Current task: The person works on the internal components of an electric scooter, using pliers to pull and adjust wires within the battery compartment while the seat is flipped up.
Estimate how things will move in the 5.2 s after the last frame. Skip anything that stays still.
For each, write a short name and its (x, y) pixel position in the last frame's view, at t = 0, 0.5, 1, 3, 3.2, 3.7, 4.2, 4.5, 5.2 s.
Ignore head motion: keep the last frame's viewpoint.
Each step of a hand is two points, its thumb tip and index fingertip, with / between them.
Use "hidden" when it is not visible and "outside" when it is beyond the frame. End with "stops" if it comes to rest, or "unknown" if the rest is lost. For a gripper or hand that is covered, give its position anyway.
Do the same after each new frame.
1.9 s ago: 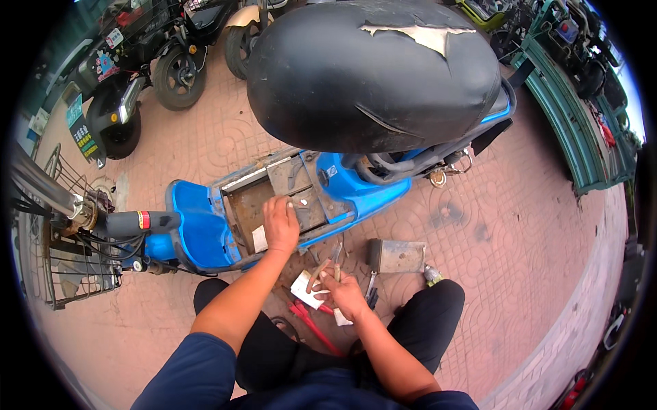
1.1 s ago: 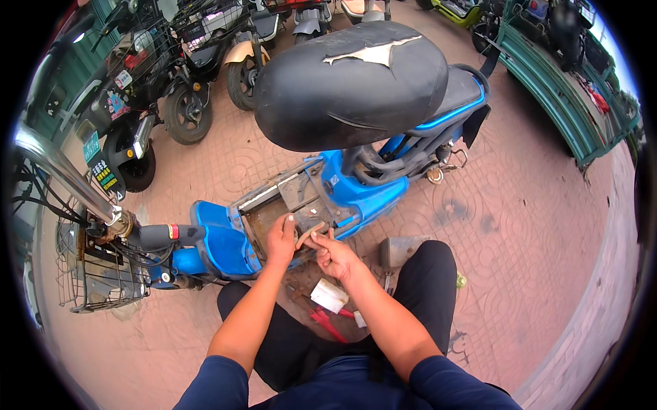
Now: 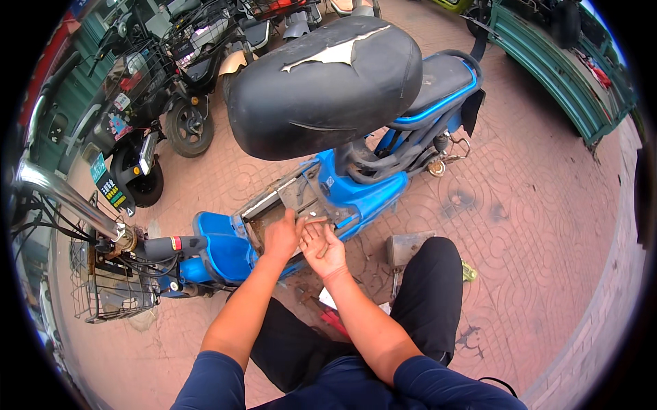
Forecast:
pliers with worn red and tan handles: (319, 227) (320, 242) (330, 233) (337, 234) (347, 250) (356, 245) (339, 238) (332, 234) (326, 240)
left hand: (304, 219)/(292, 220) (303, 237)/(299, 228) (319, 247)/(319, 233) (289, 234)/(287, 241) stops
right hand: (328, 223)/(311, 217) (317, 230)/(305, 236) (330, 233)/(326, 236) (334, 226)/(330, 233) (342, 244)/(344, 255) (351, 265)/(348, 262) (335, 242)/(324, 245) (327, 233)/(318, 236) (323, 234)/(317, 239)

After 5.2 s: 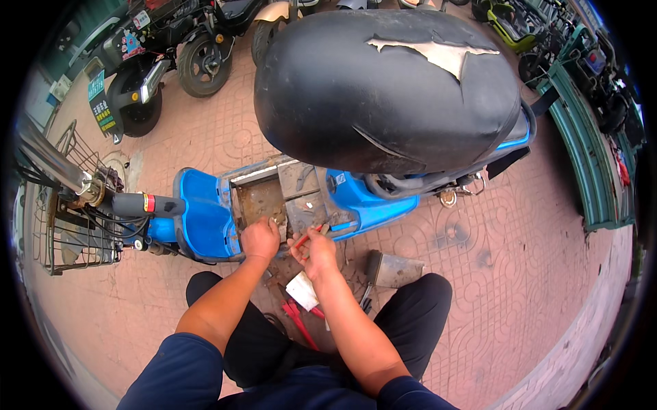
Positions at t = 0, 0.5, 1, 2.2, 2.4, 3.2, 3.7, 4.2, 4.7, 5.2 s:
pliers with worn red and tan handles: (312, 236) (309, 240) (314, 240) (328, 247) (320, 244) (323, 243) (356, 237) (340, 247) (319, 245) (324, 248)
right hand: (311, 228)/(303, 231) (313, 225)/(306, 234) (315, 228)/(312, 240) (323, 238)/(320, 247) (317, 236)/(310, 245) (316, 235)/(312, 245) (346, 243)/(358, 248) (336, 243)/(333, 249) (315, 241)/(309, 246) (319, 243)/(315, 247)

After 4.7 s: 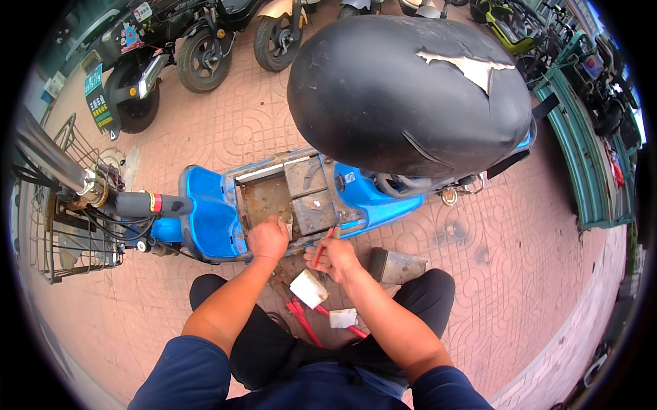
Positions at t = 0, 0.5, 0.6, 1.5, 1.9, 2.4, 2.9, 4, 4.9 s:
pliers with worn red and tan handles: (325, 243) (330, 245) (330, 244) (369, 238) (333, 246) (358, 242) (325, 244) (329, 246) (338, 244)
right hand: (321, 239)/(315, 244) (325, 240)/(321, 245) (324, 240)/(320, 244) (360, 237)/(365, 245) (328, 240)/(324, 242) (347, 237)/(352, 248) (323, 234)/(317, 240) (327, 230)/(324, 242) (332, 231)/(331, 244)

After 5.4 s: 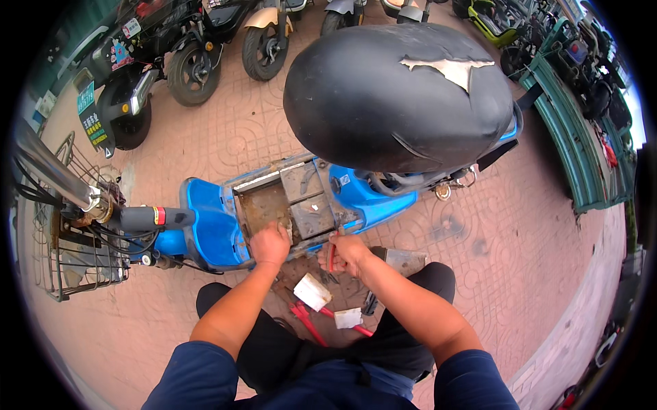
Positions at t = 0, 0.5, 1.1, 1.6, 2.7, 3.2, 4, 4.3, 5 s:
pliers with worn red and tan handles: (334, 247) (327, 243) (327, 244) (364, 238) (318, 238) (315, 241) (355, 245) (332, 247) (337, 247)
right hand: (330, 236)/(323, 246) (323, 231)/(322, 244) (325, 233)/(318, 241) (351, 235)/(360, 243) (317, 227)/(312, 231) (318, 225)/(313, 234) (347, 241)/(348, 249) (327, 238)/(321, 246) (327, 235)/(331, 248)

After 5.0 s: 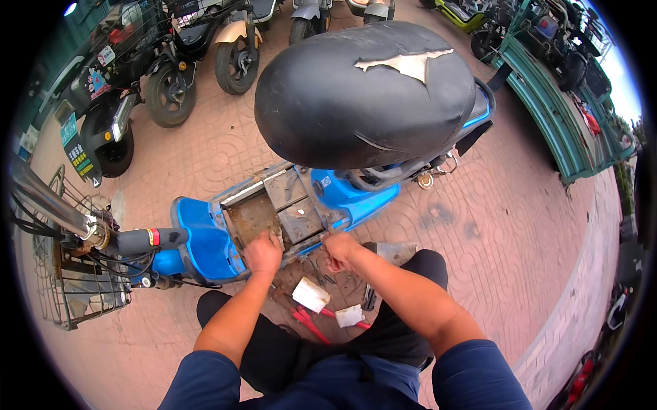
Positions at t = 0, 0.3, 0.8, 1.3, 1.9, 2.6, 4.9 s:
pliers with worn red and tan handles: (330, 247) (359, 223) (371, 21) (378, 6) outside (390, 3) (368, 5)
left hand: (273, 234)/(268, 237) (275, 232)/(269, 235) (277, 229)/(267, 228) (283, 236)/(267, 217) (295, 239)/(283, 208) (295, 239)/(288, 211) (287, 234)/(273, 225)
right hand: (319, 236)/(324, 249) (356, 230)/(364, 237) (385, 44)/(404, 45) (391, 20)/(403, 22) (393, 15)/(401, 10) (397, 16)/(404, 13) (386, 27)/(398, 22)

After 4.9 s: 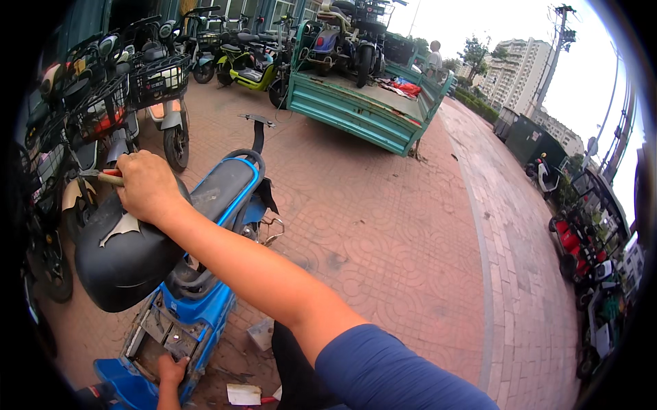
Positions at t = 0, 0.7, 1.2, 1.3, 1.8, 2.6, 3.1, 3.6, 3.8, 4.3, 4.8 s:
pliers with worn red and tan handles: (106, 177) (117, 170) (116, 168) (117, 167) (119, 167) (117, 166) (114, 169) (119, 165) (116, 164) (161, 255) (206, 345)
left hand: (185, 360)/(172, 359) (180, 353)/(170, 342) (181, 345)/(171, 336) (181, 344)/(172, 337) (189, 346)/(174, 336) (178, 327)/(174, 330) (180, 337)/(167, 332) (168, 361)/(159, 357) (179, 355)/(168, 350) (182, 356)/(167, 347) (186, 356)/(174, 349)
right hand: (122, 185)/(127, 176) (123, 178)/(129, 169) (124, 177)/(126, 163) (124, 176)/(126, 163) (121, 177)/(128, 165) (121, 175)/(127, 164) (121, 176)/(127, 166) (123, 175)/(129, 164) (120, 175)/(126, 162) (136, 263)/(138, 250) (205, 350)/(207, 340)

